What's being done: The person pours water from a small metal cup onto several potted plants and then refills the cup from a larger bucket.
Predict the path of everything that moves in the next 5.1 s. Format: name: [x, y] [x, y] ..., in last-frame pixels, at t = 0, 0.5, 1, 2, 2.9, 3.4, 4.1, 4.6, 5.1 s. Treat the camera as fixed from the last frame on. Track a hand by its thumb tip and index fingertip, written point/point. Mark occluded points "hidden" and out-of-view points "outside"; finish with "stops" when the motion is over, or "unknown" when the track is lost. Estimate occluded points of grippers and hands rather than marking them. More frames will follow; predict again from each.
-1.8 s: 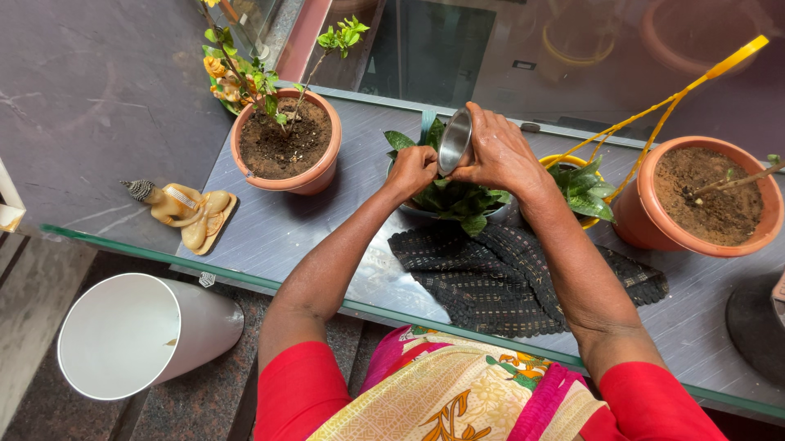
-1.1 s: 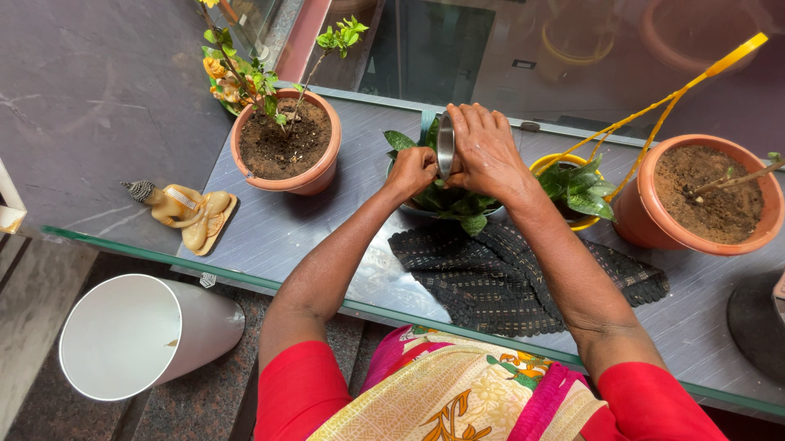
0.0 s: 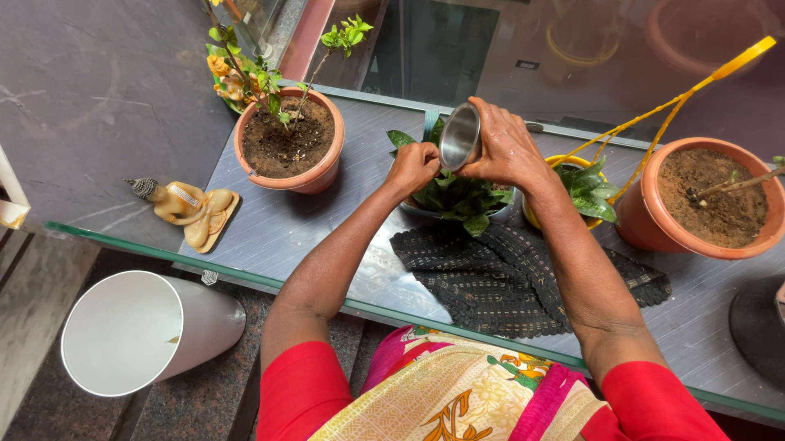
right hand: [459, 173]/[473, 96] [460, 176]/[450, 107] [449, 165]/[435, 114] [458, 177]/[475, 98] [459, 177]/[469, 103] [459, 177]/[458, 106] [460, 178]/[450, 113] [461, 178]/[477, 99] [459, 180]/[470, 101]

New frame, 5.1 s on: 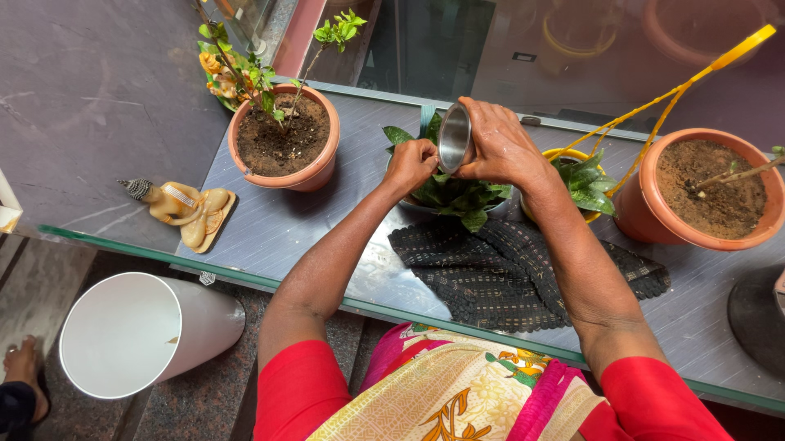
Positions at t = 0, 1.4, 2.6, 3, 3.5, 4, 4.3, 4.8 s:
right hand: [454, 178]/[464, 98] [459, 175]/[471, 97] [456, 176]/[455, 98] [457, 176]/[472, 94] [458, 166]/[450, 100] [456, 173]/[447, 106] [455, 176]/[469, 94] [458, 177]/[472, 96]

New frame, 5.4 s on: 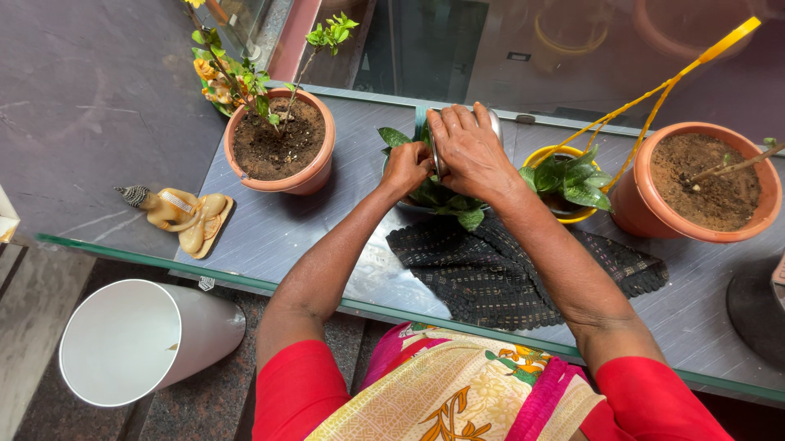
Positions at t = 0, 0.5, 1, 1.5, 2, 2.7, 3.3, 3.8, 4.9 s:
small steel cup: [465, 142] [464, 143] [460, 140] [459, 141] [463, 143] [461, 144] [452, 144] [465, 136] [495, 119]
left hand: [429, 162]/[430, 161] [429, 161]/[431, 160] [431, 160]/[432, 163] [431, 161]/[432, 164] [427, 161]/[428, 159] [426, 160]/[431, 148] [425, 152]/[430, 148] [432, 148]/[440, 138] [457, 140]/[459, 135]
right hand: [448, 174]/[434, 111] [447, 169]/[437, 107] [451, 177]/[462, 98] [453, 179]/[449, 99] [448, 178]/[430, 111] [441, 181]/[430, 113] [436, 186]/[453, 101] [454, 177]/[472, 93] [482, 156]/[495, 73]

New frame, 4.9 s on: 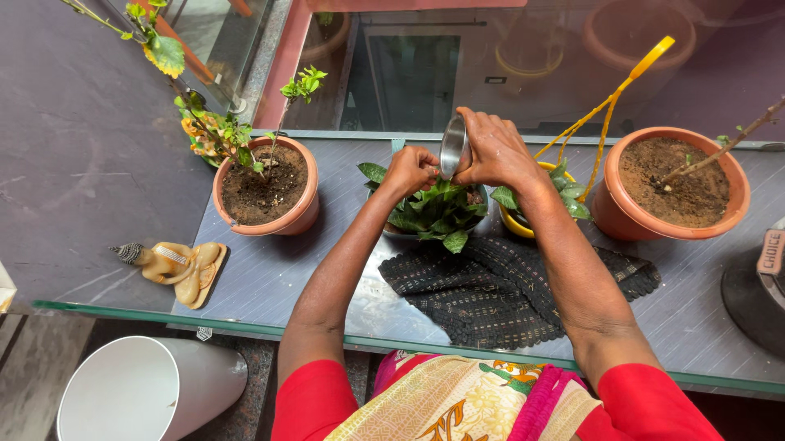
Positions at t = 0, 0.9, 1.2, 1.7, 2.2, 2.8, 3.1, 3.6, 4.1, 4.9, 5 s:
small steel cup: [466, 148] [451, 151] [452, 139] [444, 143] [440, 141] [447, 136] stops
left hand: [436, 169]/[438, 164] [437, 168]/[430, 171] [425, 154]/[426, 152] [424, 157]/[420, 159] [418, 151]/[416, 154] [423, 152]/[420, 154] [424, 152]/[421, 153] [429, 155]/[427, 158] [424, 165]/[428, 166] stops
right hand: [458, 182]/[461, 107] [450, 168]/[433, 112] [443, 161]/[425, 105] [441, 166]/[423, 107] [440, 161]/[420, 104] [442, 167]/[421, 103] [442, 164]/[422, 102] [445, 164]/[421, 104] [439, 162]/[418, 108] stops

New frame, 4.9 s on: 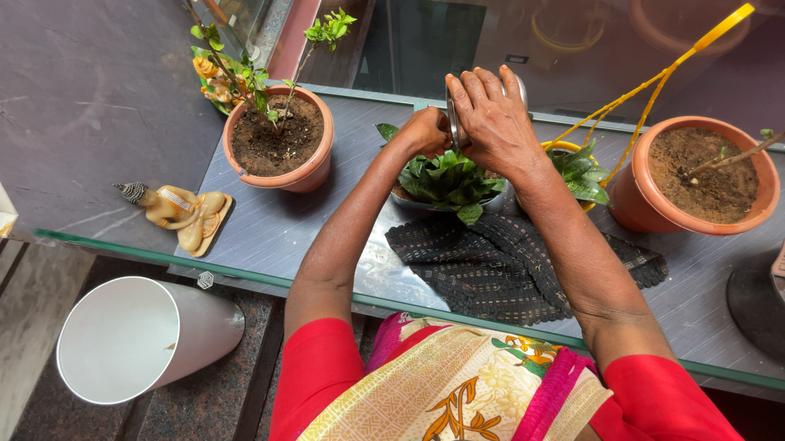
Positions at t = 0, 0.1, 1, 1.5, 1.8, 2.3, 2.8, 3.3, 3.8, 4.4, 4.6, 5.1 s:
left hand: [448, 139]/[450, 138] [448, 138]/[450, 138] [445, 131]/[444, 137] [461, 133]/[444, 137] [464, 134]/[445, 135] [452, 135]/[441, 134] [449, 128]/[451, 116] [446, 125]/[447, 93] [445, 136]/[450, 122] [457, 141]/[451, 142] stops
right hand: [466, 140]/[452, 75] [465, 140]/[454, 73] [466, 139]/[488, 59] [467, 138]/[462, 69] [467, 143]/[457, 72] [466, 144]/[451, 75] [462, 137]/[482, 57] [462, 153]/[483, 76] [461, 149]/[481, 71] [467, 137]/[462, 69] [465, 146]/[459, 73] [473, 140]/[475, 65]

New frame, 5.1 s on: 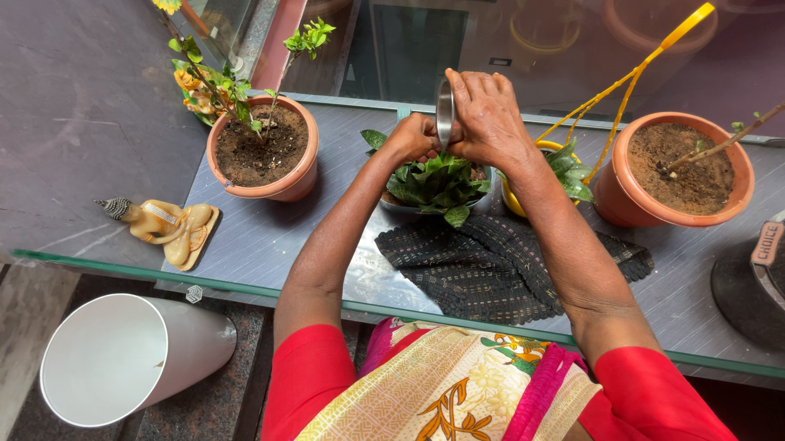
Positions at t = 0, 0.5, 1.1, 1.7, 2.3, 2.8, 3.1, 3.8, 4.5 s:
left hand: [440, 142]/[440, 144] [436, 135]/[439, 126] [437, 143]/[439, 134] [433, 139]/[434, 139] [433, 141]/[434, 140] [428, 141]/[434, 138] [429, 141]/[432, 142] stops
right hand: [456, 142]/[453, 70] [445, 147]/[466, 64] [453, 151]/[463, 68] [445, 154]/[440, 80] [453, 151]/[431, 85] [446, 153]/[464, 74] [449, 152]/[468, 76] [446, 147]/[436, 82] [445, 151]/[426, 90]

